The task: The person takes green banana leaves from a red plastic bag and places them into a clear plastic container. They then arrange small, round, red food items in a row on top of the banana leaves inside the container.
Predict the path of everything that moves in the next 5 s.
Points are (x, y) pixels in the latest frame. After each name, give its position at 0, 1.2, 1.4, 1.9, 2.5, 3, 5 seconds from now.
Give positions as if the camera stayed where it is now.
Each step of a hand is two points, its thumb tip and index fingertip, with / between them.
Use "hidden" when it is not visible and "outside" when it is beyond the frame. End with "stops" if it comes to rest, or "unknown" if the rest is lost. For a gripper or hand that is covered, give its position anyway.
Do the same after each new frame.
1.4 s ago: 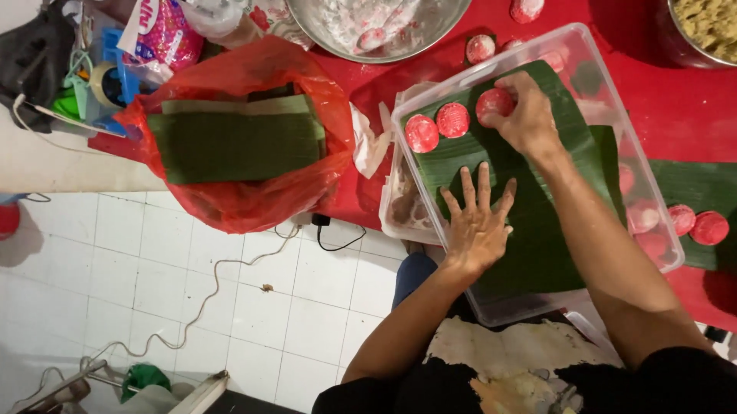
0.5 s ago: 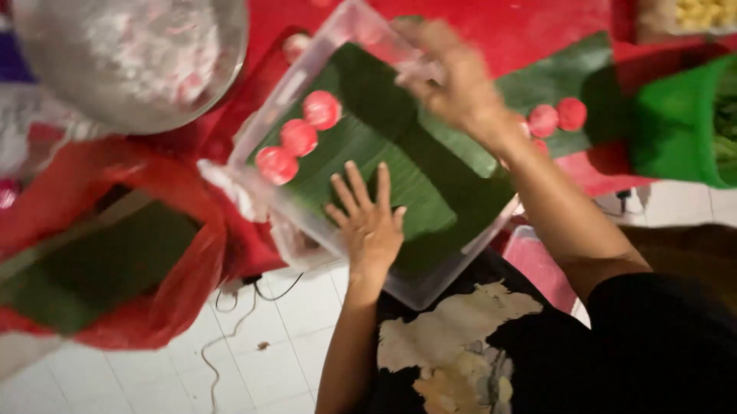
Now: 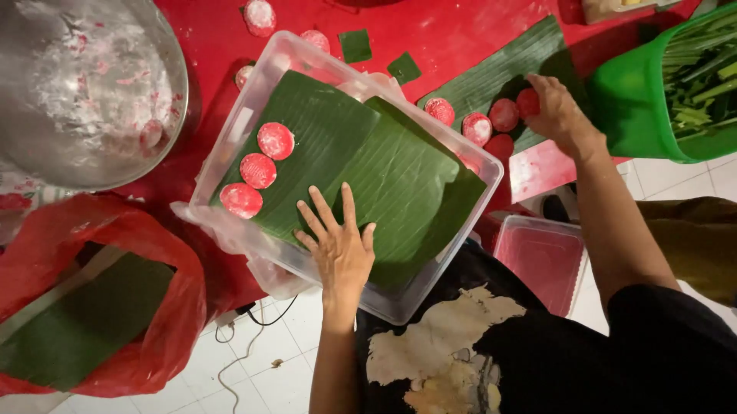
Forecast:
round red cake: (529, 103) (490, 59) (337, 106) (299, 100) stops
stack of long banana leaves: (83, 320) (83, 320) (83, 320) (83, 320) (83, 320) (83, 320) (49, 376)
left hand: (370, 223)/(343, 185) (371, 221)/(338, 183) (369, 223)/(338, 185) (371, 221)/(331, 183) (372, 215)/(325, 183) (377, 212)/(326, 180) (131, 336)/(127, 322)
right hand: (532, 113)/(529, 72) (478, 85)/(495, 39) (340, 130)/(334, 85) (297, 124)/(289, 80) (333, 102)/(316, 70) (355, 105)/(343, 89) (244, 213)/(242, 200)

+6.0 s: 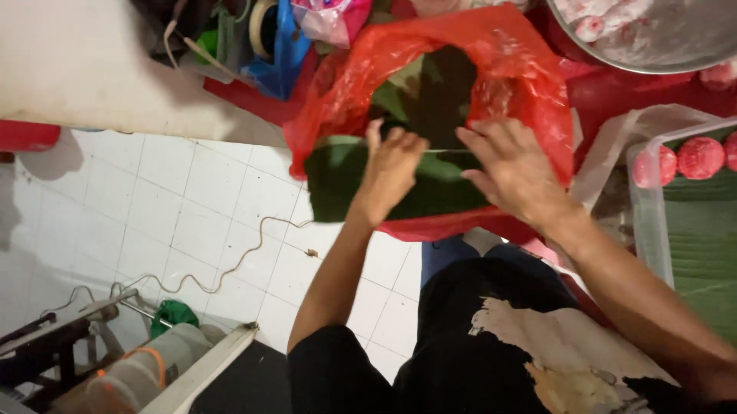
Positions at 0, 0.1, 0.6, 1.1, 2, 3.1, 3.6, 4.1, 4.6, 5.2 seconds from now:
stack of long banana leaves: (397, 181) (425, 157) (450, 92) (468, 91) stops
small banana leaf piece: hidden hidden hidden hidden hidden hidden (410, 150) (403, 160) (381, 174) (362, 160)
small banana leaf piece: hidden hidden hidden hidden hidden hidden (432, 164) (429, 166) (451, 148) (459, 146)
red plastic bag: (432, 121) (432, 121) (426, 132) (431, 124) (434, 135) (437, 149) (438, 151) (438, 138) stops
left hand: (413, 166)/(422, 145) (425, 145)/(440, 137) (435, 197)/(420, 205) (376, 151)/(351, 121) (388, 179)/(367, 152) (393, 207)/(395, 185) (410, 198)/(396, 174) (386, 178)/(386, 176) (362, 149)/(374, 144) (343, 145)/(342, 128)
right hand: (467, 170)/(462, 139) (459, 150)/(460, 126) (494, 108)/(488, 79) (442, 167)/(431, 117) (436, 190)/(432, 188) (429, 163)/(430, 160) (436, 133)/(434, 132) (440, 138)/(438, 135) (460, 154)/(459, 128) (469, 139)/(482, 114)

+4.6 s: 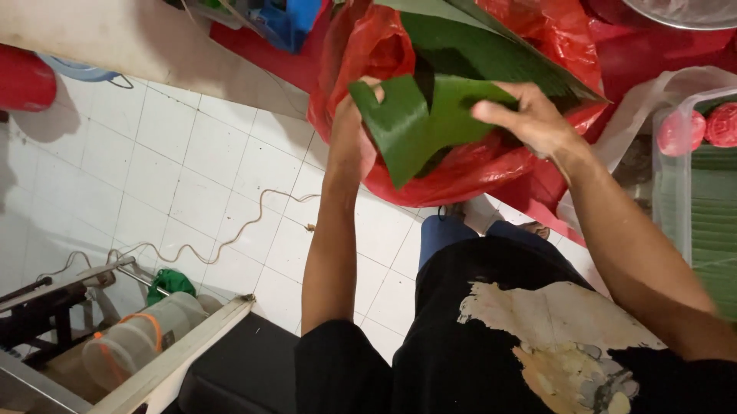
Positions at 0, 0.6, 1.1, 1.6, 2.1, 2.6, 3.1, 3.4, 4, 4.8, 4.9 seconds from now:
small banana leaf piece: (395, 124) (377, 106) (433, 114) outside outside outside outside outside outside outside outside
left hand: (377, 94)/(389, 92) (358, 85)/(357, 69) (404, 91)/(407, 101) (472, 94)/(458, 84) outside outside outside outside outside outside outside
right hand: (478, 108)/(478, 84) (486, 99)/(503, 71) (457, 97)/(463, 92) outside outside outside outside outside outside outside outside

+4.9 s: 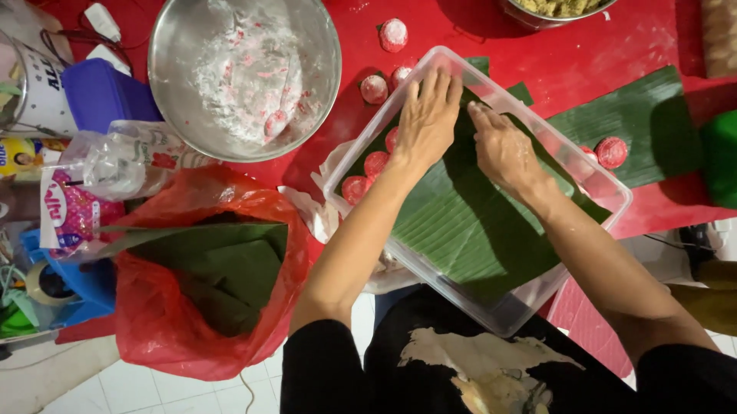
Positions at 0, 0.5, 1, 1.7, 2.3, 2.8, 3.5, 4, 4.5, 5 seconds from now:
round red cake: (611, 152) (606, 151) (601, 151) (634, 130) (452, 88) stops
small banana leaf piece: (466, 101) (438, 81) stops
left hand: (449, 105)/(455, 75) (406, 209)/(411, 191) (463, 252)/(466, 239) (453, 246)/(452, 233) (452, 247)/(449, 236) (446, 251)/(447, 237) (449, 249)/(445, 238) (439, 243)/(444, 222) (434, 232)/(440, 216) (427, 223)/(431, 198)
right hand: (481, 136)/(473, 103) (576, 118)/(565, 96) (602, 153)/(623, 136) (640, 141)/(619, 129) (444, 102)/(446, 73) (454, 105)/(436, 75) (435, 133)/(398, 97) (466, 101)/(432, 69) (432, 138)/(406, 105) (430, 139)/(397, 104)

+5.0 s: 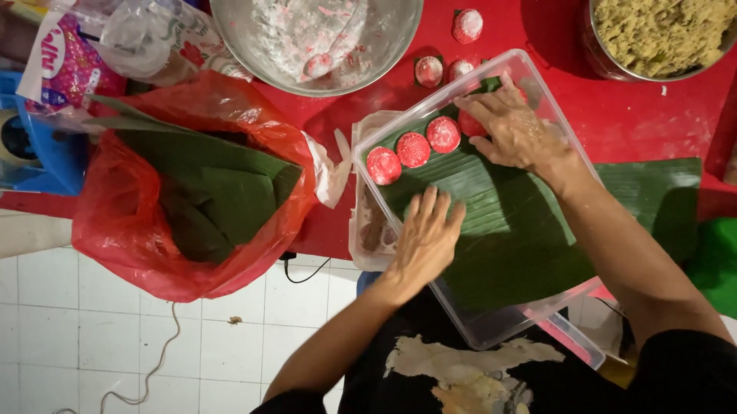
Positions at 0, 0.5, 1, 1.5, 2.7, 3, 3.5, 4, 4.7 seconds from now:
round red cake: hidden hidden hidden hidden (646, 239) (606, 242) (634, 225) (679, 198) (417, 196)
clear plastic container: (493, 199) (494, 200) (494, 200) (489, 200) (489, 200) (515, 201) (519, 203) (526, 196) (511, 194)
left hand: (443, 222)/(457, 199) (470, 195)/(486, 174) (480, 190)/(489, 170) (475, 188)/(488, 165) (480, 208)/(492, 179) (495, 238)/(504, 217) (485, 239)/(496, 227) (408, 236)/(405, 213) (406, 232)/(376, 191)
right hand: (473, 142)/(458, 96) (471, 140)/(455, 98) (470, 144)/(454, 104) (523, 90)/(501, 67) (703, 173)/(714, 142) (595, 254)/(628, 226) (581, 254)/(601, 241) (673, 211)/(667, 197) (416, 212)/(426, 181)

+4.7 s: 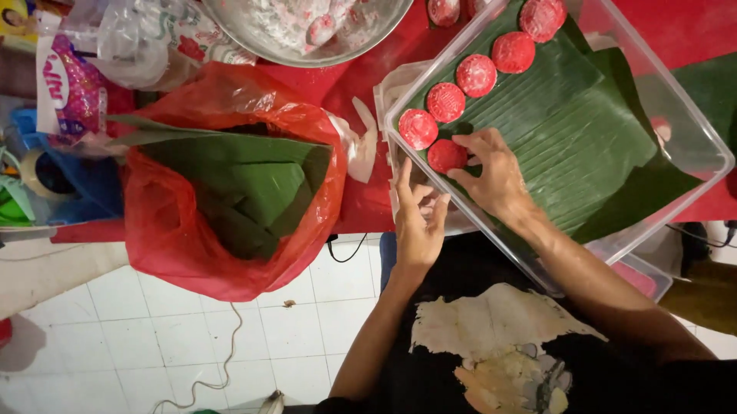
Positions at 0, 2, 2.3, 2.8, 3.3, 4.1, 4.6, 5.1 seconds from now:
round red cake: (447, 155) (424, 156) stops
round red cake with flour patch: hidden outside (481, 138) (458, 134) (454, 140) stops
round red cake: hidden hidden hidden hidden hidden (623, 172) (721, 148) (513, 120)
clear plastic container: (557, 132) (535, 142) (529, 149) (525, 150) (525, 142) (523, 147) (539, 147) (527, 150)
left hand: (444, 197)/(404, 160) (427, 177)/(397, 148) (428, 180)/(400, 154) (430, 185)/(400, 155) (428, 189)/(404, 160) (446, 190)/(425, 154) (433, 187)/(413, 156) (430, 186)/(399, 161)
right hand: (450, 173)/(455, 137) (711, 109)/(705, 83) (471, 154)/(482, 114) (461, 152)/(468, 116) (707, 107)/(717, 79) (606, 183)/(640, 162) (695, 153)/(732, 174) (508, 140)/(519, 98)

